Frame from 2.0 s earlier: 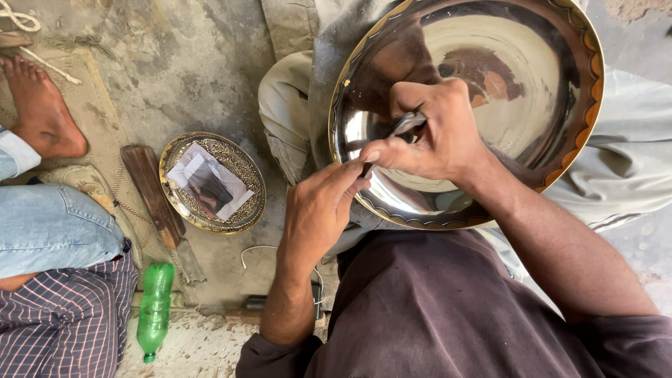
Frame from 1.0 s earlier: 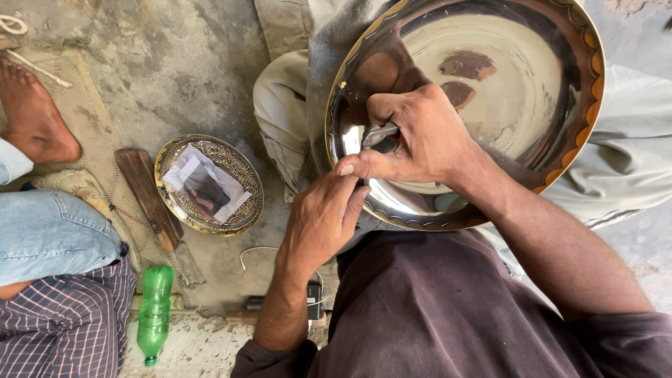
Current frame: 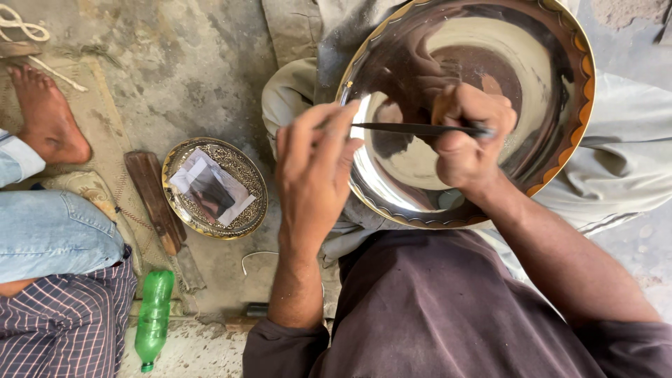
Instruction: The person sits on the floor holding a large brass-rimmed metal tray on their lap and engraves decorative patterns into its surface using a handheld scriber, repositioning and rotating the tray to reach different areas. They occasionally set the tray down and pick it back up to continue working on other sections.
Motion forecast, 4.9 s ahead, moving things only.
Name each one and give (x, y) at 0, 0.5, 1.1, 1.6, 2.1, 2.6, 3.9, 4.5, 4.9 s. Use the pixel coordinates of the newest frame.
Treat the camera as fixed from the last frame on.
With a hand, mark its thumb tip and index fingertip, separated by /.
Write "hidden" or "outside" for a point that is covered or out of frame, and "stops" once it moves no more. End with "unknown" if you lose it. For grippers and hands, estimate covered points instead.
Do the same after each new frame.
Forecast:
large brass-rimmed metal tray: (465, 108) (462, 114) (457, 113) (456, 115) (457, 101) (454, 99) (446, 100) (447, 104) (451, 108)
dark metal divider scriber: (425, 130) (453, 136) (409, 96) (379, 157) (383, 106) (399, 91) (366, 119) (368, 143) (371, 134)
left hand: (359, 140)/(356, 109) (395, 126)/(417, 109) (334, 158)/(320, 131) (333, 116)/(331, 94) (340, 139)/(331, 115) (316, 120)/(316, 100) (333, 150)/(322, 123) (371, 32)/outside (316, 158)/(310, 135)
right hand: (440, 140)/(457, 132) (492, 161)/(510, 145) (401, 116)/(435, 138) (394, 169)/(420, 160) (383, 134)/(416, 148) (394, 117)/(431, 119) (354, 130)/(382, 155) (387, 151)/(397, 158) (397, 151)/(405, 161)

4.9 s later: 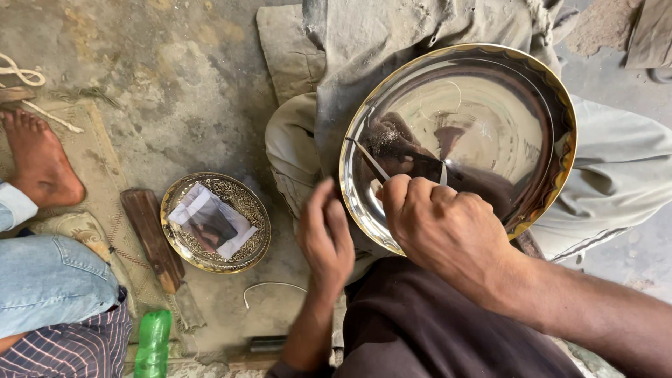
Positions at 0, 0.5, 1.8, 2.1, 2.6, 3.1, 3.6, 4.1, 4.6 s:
large brass-rimmed metal tray: (458, 152) (459, 149) (459, 158) (457, 162) (456, 151) (462, 167) (472, 174) (507, 191) (499, 175)
dark metal divider scriber: (388, 180) (388, 185) (389, 206) (396, 192) (388, 190) (388, 219) (449, 220) (459, 206) (419, 202)
left hand: (335, 201)/(328, 180) (343, 161)/(339, 135) (368, 105)/(375, 84) (325, 173)/(320, 152) (340, 176)/(337, 151) (364, 110)/(373, 91) (402, 80)/(400, 65) (390, 215)/(396, 197) (397, 237)/(389, 223)
right hand: (413, 194)/(422, 204) (389, 199)/(423, 211) (415, 215)/(425, 215) (395, 208)/(427, 224) (386, 210)/(423, 224) (420, 229)/(421, 219) (447, 244)/(452, 207) (449, 217)/(454, 201) (403, 221)/(423, 212)

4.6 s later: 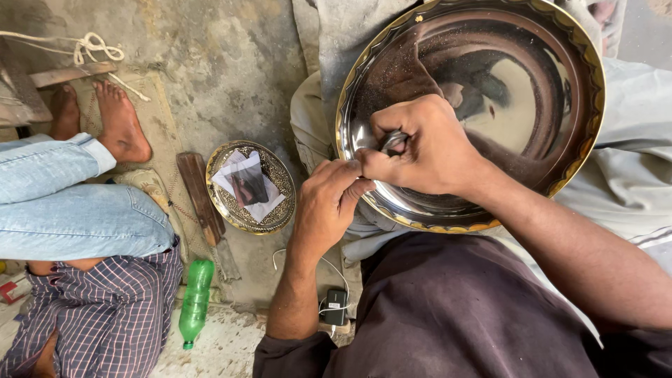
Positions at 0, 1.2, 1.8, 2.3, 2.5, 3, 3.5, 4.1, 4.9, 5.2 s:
large brass-rimmed metal tray: (469, 111) (472, 124) (472, 124) (472, 124) (472, 124) (472, 124) (472, 124) (481, 120) stops
dark metal divider scriber: (393, 144) (429, 150) (428, 165) (432, 168) (432, 169) (436, 170) (420, 170) (404, 179) (407, 174) (407, 174)
left hand: (373, 180)/(366, 167) (409, 177)/(414, 150) (407, 192)/(408, 164) (414, 193)/(410, 167) (413, 192)/(412, 166) (416, 195)/(413, 169) (393, 195)/(393, 178) (388, 202)/(383, 192) (390, 197)/(387, 181) (391, 198)/(388, 182)
right hand: (369, 158)/(392, 151) (444, 139)/(460, 146) (439, 136)/(470, 155) (453, 140)/(471, 163) (453, 142)/(468, 164) (458, 146)/(472, 167) (395, 178)/(436, 177) (385, 189)/(418, 179) (384, 186)/(415, 179) (384, 185)/(412, 178)

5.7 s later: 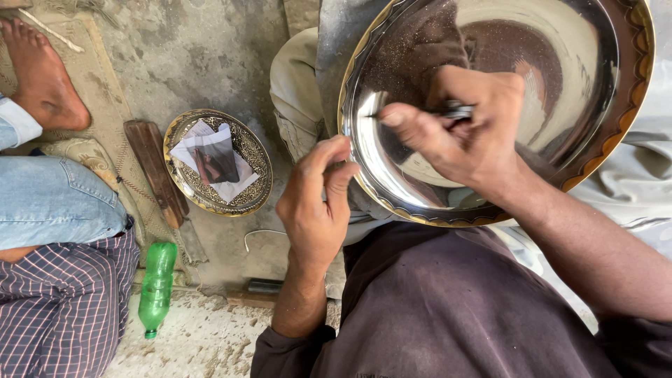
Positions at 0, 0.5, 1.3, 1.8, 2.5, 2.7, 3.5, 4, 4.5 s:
large brass-rimmed metal tray: (496, 89) (482, 94) (465, 101) (477, 88) (474, 82) (476, 79) (476, 78) (476, 74) (462, 71)
dark metal divider scriber: (441, 112) (490, 133) (480, 86) (465, 62) (459, 53) (468, 47) (450, 6) outside outside
left hand: (355, 162)/(341, 140) (330, 160)/(322, 142) outside (381, 161)/(346, 125) (375, 151)/(341, 112) (374, 149)/(340, 110) (379, 147)/(346, 110) (378, 147)/(345, 112) (324, 260)/(262, 233)
right hand: (404, 123)/(445, 132) (488, 158)/(514, 132) (474, 98)/(503, 92) (460, 64)/(496, 71) (457, 47)/(484, 39) (461, 49)/(483, 36) (443, 2)/(470, 15) outside outside/(475, 8)

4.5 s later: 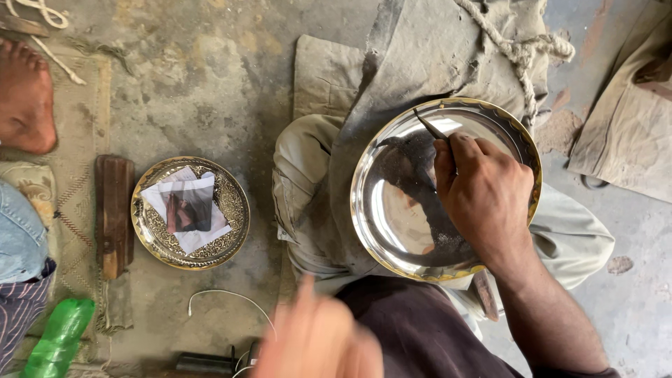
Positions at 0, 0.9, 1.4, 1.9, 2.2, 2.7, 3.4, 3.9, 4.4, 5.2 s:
dark metal divider scriber: (443, 139) (449, 145) (448, 140) (447, 141) (451, 143) (443, 145) (424, 154) (425, 154) (417, 162) (413, 164)
left hand: (361, 313)/(330, 283) (360, 202)/(344, 170) (382, 189)/(371, 160) (247, 286)/(215, 259) (262, 213)/(249, 200) (359, 222)/(347, 195) (360, 212)/(351, 186) (361, 199)/(354, 172) (362, 195)/(357, 166) (369, 172)/(371, 141)
right hand: (441, 144)/(455, 155) (446, 148)/(460, 162) (444, 139)/(460, 157) (441, 141)/(457, 157) (446, 145)/(460, 159) (439, 147)/(456, 168) (416, 161)/(434, 167) (420, 166)/(434, 166) (412, 173)/(428, 165) (407, 179)/(427, 171)

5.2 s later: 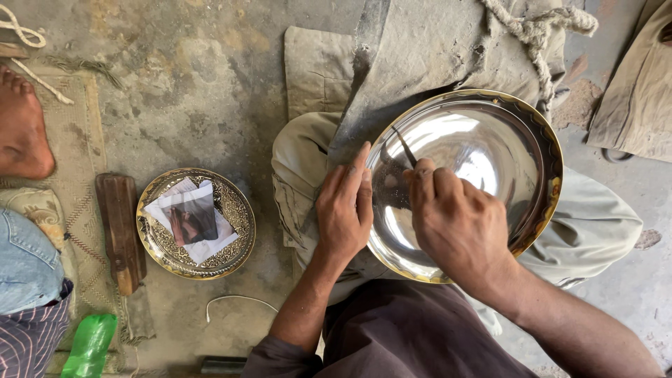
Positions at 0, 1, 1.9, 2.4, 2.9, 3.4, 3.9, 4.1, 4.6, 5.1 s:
large brass-rimmed metal tray: (462, 186) (461, 186) (462, 186) (463, 184) (462, 186) (462, 186) (461, 186) (462, 185) (464, 187) (487, 202)
dark metal divider scriber: (414, 164) (410, 171) (409, 172) (407, 174) (404, 179) (408, 179) (408, 180) (408, 180) (559, 220) (581, 262)
left hand: (367, 175)/(366, 143) (360, 199)/(356, 186) (357, 179)/(352, 162) (362, 193)/(355, 173) (377, 153)/(377, 129) (359, 207)/(351, 184) (362, 215)/(354, 192) (363, 214)/(356, 193) (373, 224)/(359, 203) (518, 248)/(516, 234)
right hand: (408, 181)/(429, 170) (404, 184)/(424, 177) (403, 189)/(422, 175) (402, 195)/(419, 174) (403, 198)/(416, 176) (407, 198)/(421, 177) (405, 196)/(422, 181) (403, 197)/(418, 179) (569, 215)/(561, 201) (581, 284)/(588, 250)

